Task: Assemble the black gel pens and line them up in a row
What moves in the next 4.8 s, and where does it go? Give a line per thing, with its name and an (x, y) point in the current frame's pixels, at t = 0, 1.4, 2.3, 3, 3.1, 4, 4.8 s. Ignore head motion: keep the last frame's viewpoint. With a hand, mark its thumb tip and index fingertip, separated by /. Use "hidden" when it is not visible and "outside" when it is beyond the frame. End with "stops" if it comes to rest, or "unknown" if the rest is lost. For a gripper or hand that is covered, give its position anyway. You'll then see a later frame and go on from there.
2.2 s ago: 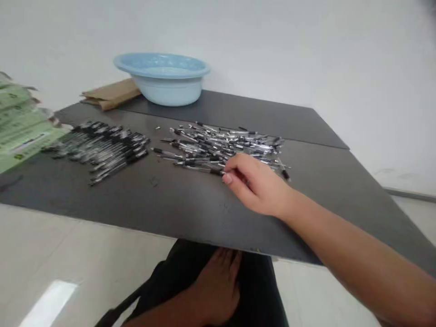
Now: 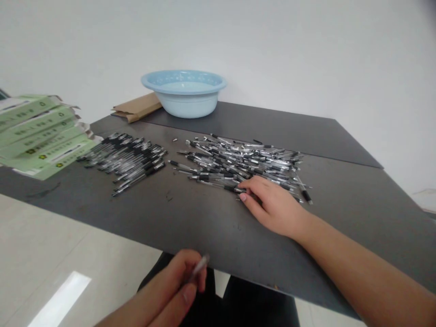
black gel pen: (196, 272) (158, 178) (154, 166) (140, 175) stops
left hand: (194, 295)/(204, 292) (170, 181)/(170, 174) (161, 164)/(164, 156) (237, 198)/(241, 162) (241, 198)/(245, 164) (250, 237)/(265, 216) (249, 237)/(248, 227)
right hand: (243, 196)/(237, 191) (231, 225)/(218, 210) (231, 219)/(219, 207) (278, 163)/(280, 150) (279, 166)/(278, 157) (251, 155)/(246, 156) (254, 158)/(254, 158)

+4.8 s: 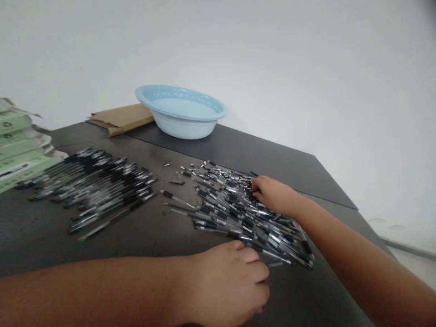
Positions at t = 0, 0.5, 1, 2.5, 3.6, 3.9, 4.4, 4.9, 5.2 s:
clear pen barrel with black grip: hidden hidden hidden hidden (241, 229) (241, 232) (236, 233) (235, 236) (238, 239)
gel ink refill: hidden hidden hidden hidden (266, 228) (265, 236) (266, 230) (261, 239) (289, 266)
left hand: (263, 316)/(259, 297) (263, 316)/(258, 297) (262, 315)/(258, 298) (260, 288)/(252, 268) (254, 232)/(262, 228) (250, 232)/(263, 222) (250, 231)/(257, 222) (250, 236)/(257, 225) (250, 239)/(256, 232)
right hand: (256, 194)/(254, 193) (260, 188)/(255, 186) (261, 193)/(254, 192) (244, 196)/(248, 201) (279, 243)/(269, 254) (281, 243)/(282, 256) (286, 240)/(286, 249) (276, 249)/(276, 251) (283, 260)/(284, 253)

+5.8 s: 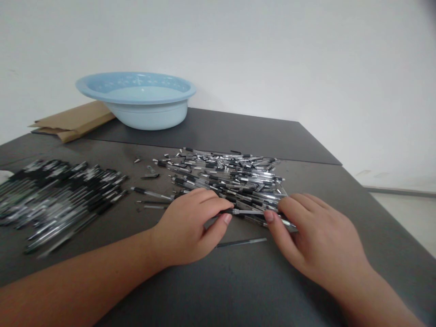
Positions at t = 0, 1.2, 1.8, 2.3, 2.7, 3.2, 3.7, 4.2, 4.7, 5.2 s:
clear pen barrel with black grip: (213, 218) (211, 216) (208, 204) (210, 210) (208, 217) (217, 219) (220, 219) (221, 220) (228, 223) (230, 226)
gel ink refill: (262, 213) (262, 204) hidden hidden hidden hidden hidden hidden hidden hidden
silver pen tip: hidden hidden hidden hidden hidden (252, 215) (244, 218) (242, 219) (242, 222) (242, 224)
left hand: (226, 217)/(233, 211) (226, 213)/(225, 216) (213, 199)/(211, 222) (221, 210)/(214, 229) (226, 217)/(216, 231) (231, 219)/(226, 222) (231, 221)/(225, 224) (231, 224)/(227, 224) (233, 226)/(238, 218) (233, 229)/(238, 220)
right hand: (267, 215)/(283, 226) (307, 187)/(300, 171) (241, 180)/(234, 182) (235, 180)/(234, 184) (233, 174)/(231, 178) (254, 218)/(250, 213) (250, 224)/(246, 221) (249, 226)/(244, 223) (244, 227)/(242, 230) (244, 232)/(241, 235)

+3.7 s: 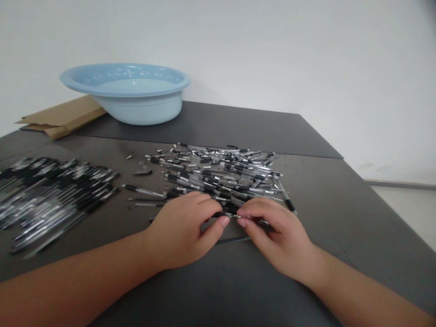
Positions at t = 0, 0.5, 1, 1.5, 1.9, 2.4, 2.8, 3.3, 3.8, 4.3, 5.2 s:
clear pen barrel with black grip: (213, 217) (214, 218) (221, 221) (223, 224) (221, 222) (223, 224) (220, 230) (222, 245) (229, 245) (232, 251) (233, 255)
silver pen tip: (237, 216) (235, 217) (235, 220) (235, 223) (236, 221) (237, 224) (238, 234) (240, 254) (242, 252) (244, 261) (246, 266)
left hand: (223, 220)/(218, 222) (224, 222)/(221, 222) (225, 225)/(231, 215) (226, 227)/(232, 218) (225, 226)/(231, 216) (227, 227)/(227, 225) (235, 239)/(214, 236) (238, 261)/(215, 247) (241, 260)/(218, 246) (244, 269)/(220, 250) (245, 281)/(220, 253)
right hand: (243, 222)/(238, 219) (242, 224)/(236, 222) (237, 226)/(235, 229) (237, 231)/(234, 233) (244, 227)/(235, 227) (242, 231)/(234, 227) (256, 209)/(248, 205) (222, 176)/(217, 174) (208, 149)/(200, 148) (205, 156)/(199, 154) (199, 163)/(195, 164)

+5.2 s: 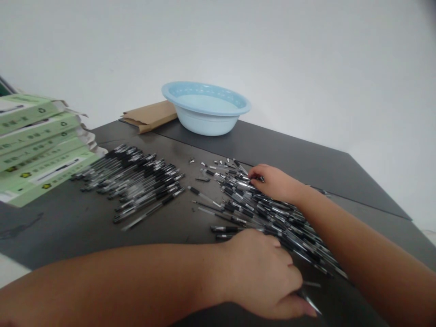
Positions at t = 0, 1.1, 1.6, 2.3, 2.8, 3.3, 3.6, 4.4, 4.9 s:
clear pen barrel with black grip: (300, 292) (297, 287) (281, 237) (272, 234) (284, 235) (286, 234) (289, 240) (282, 229) (290, 238)
silver pen tip: (318, 311) (317, 307) (300, 245) (290, 236) hidden hidden hidden hidden hidden
pen cap with black clip: hidden (262, 176) (316, 233) (312, 240) (309, 241) (308, 242) (310, 247) (299, 233) (311, 244)
left hand: outside/(282, 284) (317, 320)/(282, 282) (294, 248)/(276, 243) (282, 239)/(277, 237) (282, 238)/(296, 223) (286, 239)/(275, 235) (287, 244)/(273, 242) (283, 233)/(275, 233) (296, 248)/(276, 243)
right hand: (253, 181)/(248, 180) (263, 181)/(255, 173) (314, 237)/(312, 230) (311, 246)/(313, 241) (310, 246)/(311, 240) (325, 249)/(314, 237) (329, 256)/(318, 242) (320, 239)/(300, 227) (324, 253)/(300, 235)

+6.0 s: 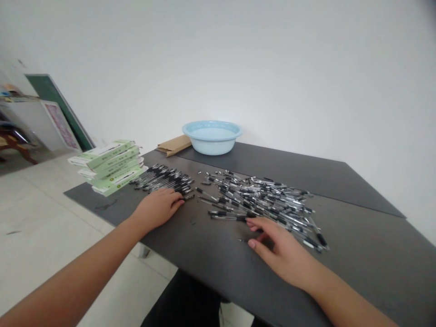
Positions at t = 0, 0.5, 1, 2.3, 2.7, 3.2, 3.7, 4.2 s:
left hand: (183, 202)/(181, 204) (187, 193)/(186, 176) (231, 181)/(229, 174) (289, 285)/(295, 246) (285, 274)/(295, 247) (278, 259)/(286, 240) (276, 259)/(280, 244) (276, 260)/(277, 245)
right hand: (252, 242)/(246, 223) (254, 240)/(248, 220) (310, 200)/(310, 194) (324, 201)/(332, 199) (305, 200)/(305, 192) (270, 186)/(264, 181) (267, 188)/(264, 189) (271, 185)/(268, 184)

